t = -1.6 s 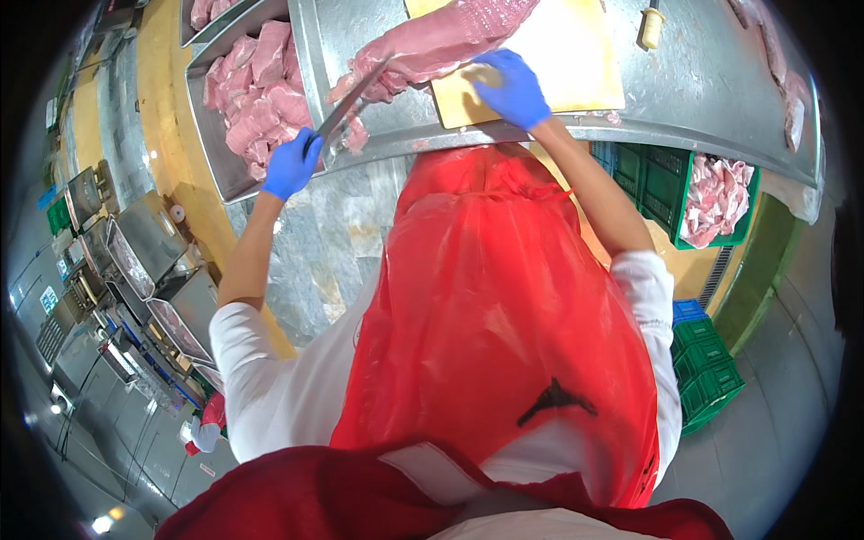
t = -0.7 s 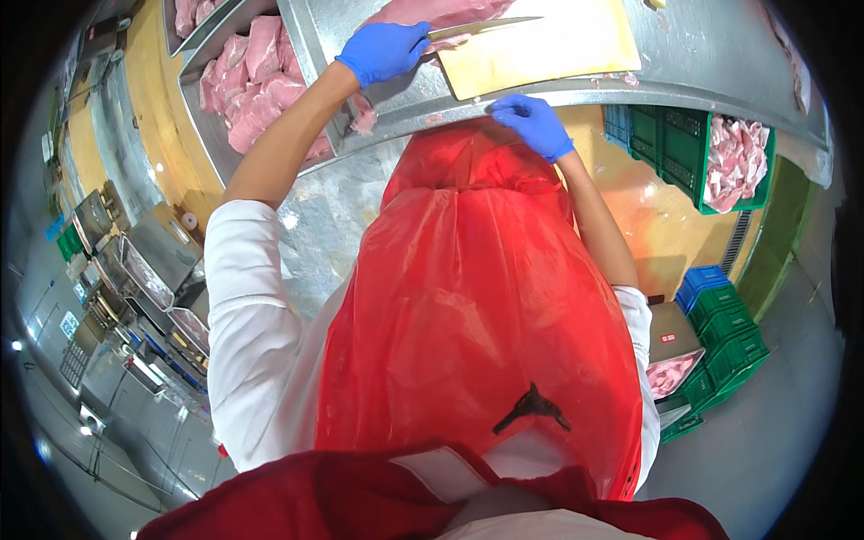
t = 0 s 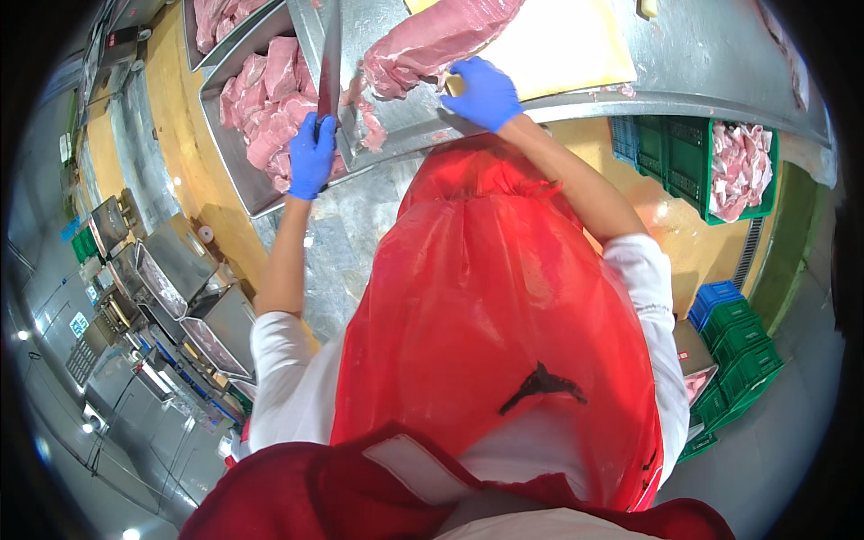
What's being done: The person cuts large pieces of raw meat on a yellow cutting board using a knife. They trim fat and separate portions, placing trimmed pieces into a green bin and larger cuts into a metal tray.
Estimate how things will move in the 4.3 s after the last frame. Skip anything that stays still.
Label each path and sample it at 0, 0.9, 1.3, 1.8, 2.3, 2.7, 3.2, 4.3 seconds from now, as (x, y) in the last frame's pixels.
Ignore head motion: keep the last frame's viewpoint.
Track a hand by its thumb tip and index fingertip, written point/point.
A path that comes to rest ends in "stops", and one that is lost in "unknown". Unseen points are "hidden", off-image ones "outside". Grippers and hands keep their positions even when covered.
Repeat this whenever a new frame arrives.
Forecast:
large butcher knife with black handle: (329, 78) (334, 86) (345, 57) (463, 43) (446, 17) (495, 142) (382, 173) (355, 247)
trimmed pink pork loin: (435, 39) (435, 39) (435, 39) (463, 21) (424, 46) (424, 46) (424, 46) (265, 155)
cut half of pink pork loin: hidden hidden hidden hidden outside outside (202, 45) hidden
left hand: (330, 120)/(330, 128) (359, 108)/(367, 115) (372, 84)/(380, 90) (496, 72)/(482, 73) (475, 48)/(458, 47) (521, 191)/(507, 197) (426, 199)/(420, 204) (384, 241)/(389, 240)
right hand: (447, 91)/(456, 73) (537, 96)/(528, 83) (676, 100)/(690, 84) (502, 32)/outside (524, 26)/outside outside (229, 31)/(225, 0) (274, 112)/(235, 136)

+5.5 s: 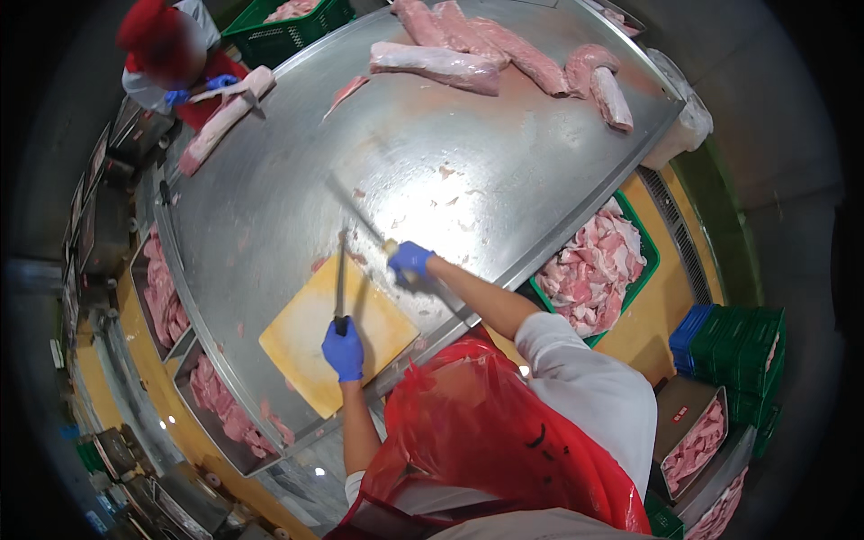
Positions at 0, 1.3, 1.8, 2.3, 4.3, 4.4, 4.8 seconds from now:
large butcher knife with black handle: (340, 286) (301, 320) (358, 352) (357, 349) (313, 428) (316, 423) (327, 391)
honing steel with cream handle: (371, 227) (478, 211) (549, 106) (559, 145) stops
pork loin with white fat layer: (435, 65) (435, 65) (435, 65) (437, 65) (349, 324) stops
left hand: (347, 318)/(346, 324) (318, 332)/(323, 345) (392, 367)/(397, 380) (394, 363)/(401, 375) (344, 438)/(340, 433) (344, 436)/(341, 430) (358, 404)/(367, 402)
right hand: (389, 268)/(394, 270) (498, 268)/(491, 260) (541, 156)/(558, 128) (470, 87)/(467, 60) (383, 421)/(369, 411) (389, 421)/(380, 413) (361, 348)/(335, 330)

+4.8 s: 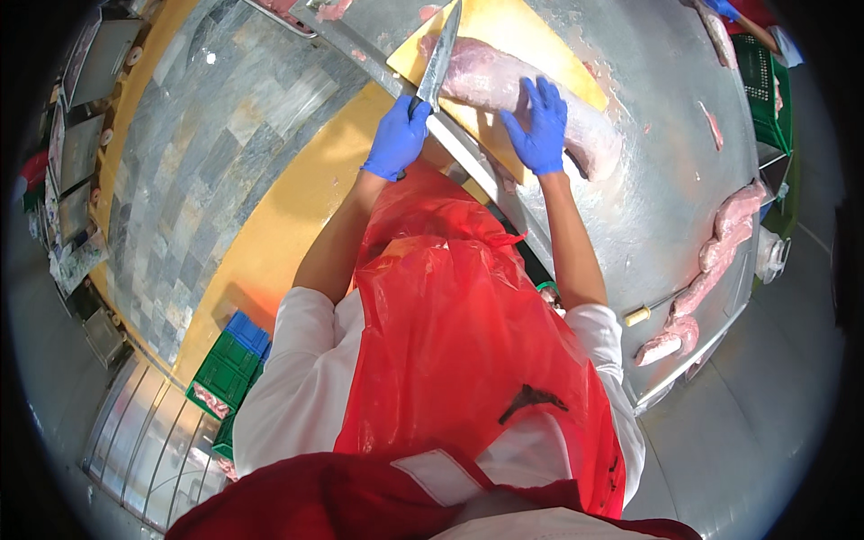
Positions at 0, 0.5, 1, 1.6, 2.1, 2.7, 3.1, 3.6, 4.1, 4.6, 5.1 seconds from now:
large butcher knife with black handle: (436, 65) (445, 64) (412, 78) (417, 90) (428, 94) (424, 130) (406, 94) (432, 90) (460, 84) (523, 40) (303, 113)
pork loin with white fat layer: (527, 97) (527, 97) (527, 97) (527, 97) (536, 95) (537, 95) (536, 103) (522, 92) (542, 78) (534, 71) (528, 69)
left hand: (423, 109)/(421, 119) (435, 94)/(419, 94) (406, 105)/(392, 101) (400, 121)/(386, 119) (429, 119)/(419, 120) (437, 172)/(436, 177) (414, 114)/(415, 119) (435, 112)/(432, 116) (443, 125)/(442, 99) (488, 76)/(495, 55) (294, 162)/(290, 141)
right hand: (506, 114)/(529, 84) (504, 111)/(532, 68) (503, 109)/(532, 68) (504, 110)/(534, 67) (508, 110)/(538, 67) (498, 105)/(525, 59) (453, 88)/(444, 75) (497, 87)/(501, 52) (530, 91)/(533, 45) (531, 86)/(532, 47) (523, 88)/(528, 45)

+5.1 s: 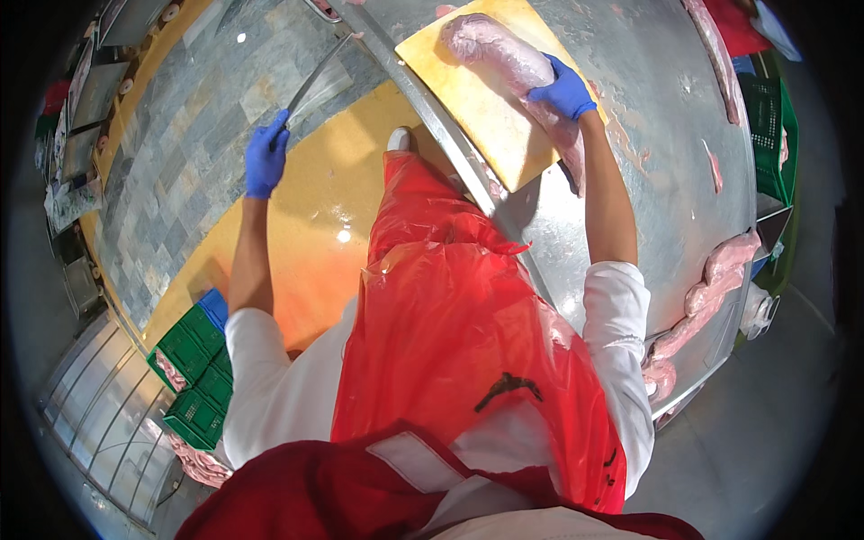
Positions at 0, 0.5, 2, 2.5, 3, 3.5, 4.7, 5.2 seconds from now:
large butcher knife with black handle: (308, 85) (395, 62) (466, 85) (473, 62) (453, 76) (441, 112) (488, 111) (513, 76)
pork loin with white fat layer: (533, 78) (537, 97) (542, 106) stops
long strip of fat and meat: hidden hidden (498, 60) (496, 50) (509, 62) (515, 64) (549, 68) (552, 76)
left hand: (288, 131)/(289, 110) (384, 112)/(388, 98) (462, 113)/(454, 116) (475, 103)/(462, 102) (447, 114)/(437, 122) (428, 146)/(413, 153) (474, 147)/(457, 151) (501, 106)/(479, 110)
right hand: (526, 95)/(537, 57) (459, 74)/(456, 58) (505, 53)/(506, 50) (508, 41)/(505, 36) (528, 59)/(524, 53) (532, 62)/(529, 56) (587, 68)/(582, 65) (573, 82)/(570, 75)

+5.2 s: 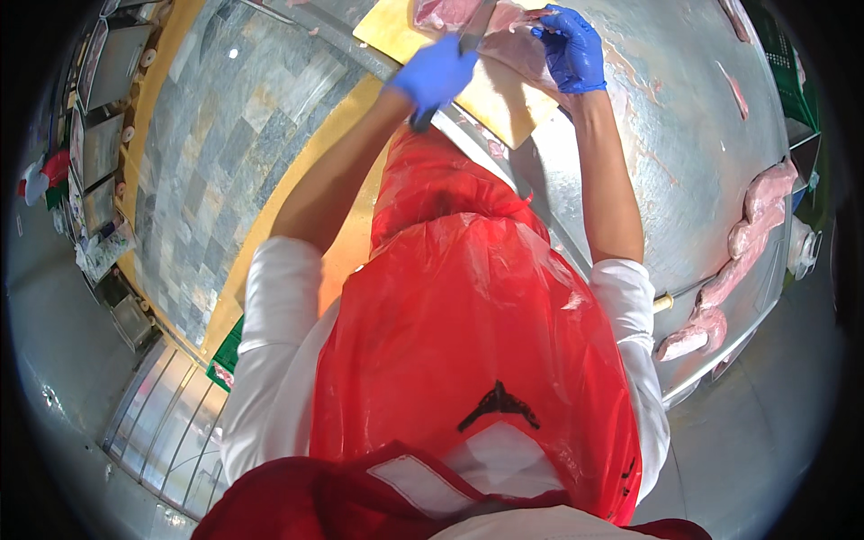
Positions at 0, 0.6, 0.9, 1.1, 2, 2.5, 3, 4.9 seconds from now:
large butcher knife with black handle: (475, 27) (478, 53) (486, 63) (498, 50) (530, 31) (556, 54) (556, 91) (598, 157)
long strip of fat and meat: (520, 16) (528, 16) (531, 19) (541, 17) (592, 13) (635, 53) (684, 95) hidden
left hand: (471, 63)/(452, 72) (472, 82)/(462, 84) (480, 93)/(472, 86) (492, 92)/(476, 97) (504, 62)/(498, 57) (530, 80)/(521, 71) (531, 122)/(521, 115) (576, 183)/(568, 169)
right hand: (545, 17)/(540, 11) outside outside outside (651, 32)/(651, 20) (711, 88)/(715, 82) (767, 147)/(765, 130) unknown

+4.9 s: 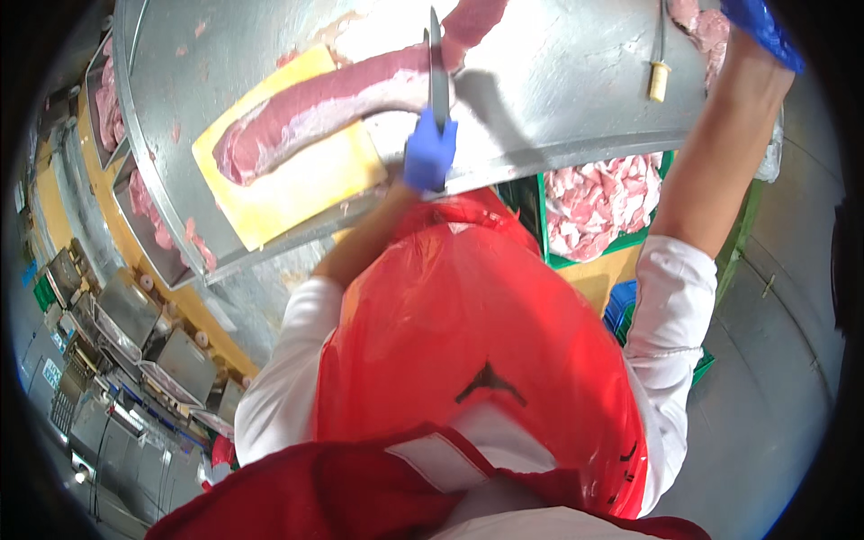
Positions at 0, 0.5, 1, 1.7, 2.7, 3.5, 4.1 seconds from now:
large butcher knife with black handle: (439, 84) (541, 101) (380, 109) (280, 149) (257, 135) (266, 144) (247, 134)
pork loin with white fat layer: (331, 105) (331, 105) (331, 105) (331, 105) (331, 105) (324, 94) (316, 73)
left hand: (453, 124)/(439, 121) (540, 152)/(527, 142) (396, 156)/(392, 155) (289, 192)/(286, 175) (237, 164)/(232, 165) (261, 171)/(258, 177) (265, 151)/(282, 155)

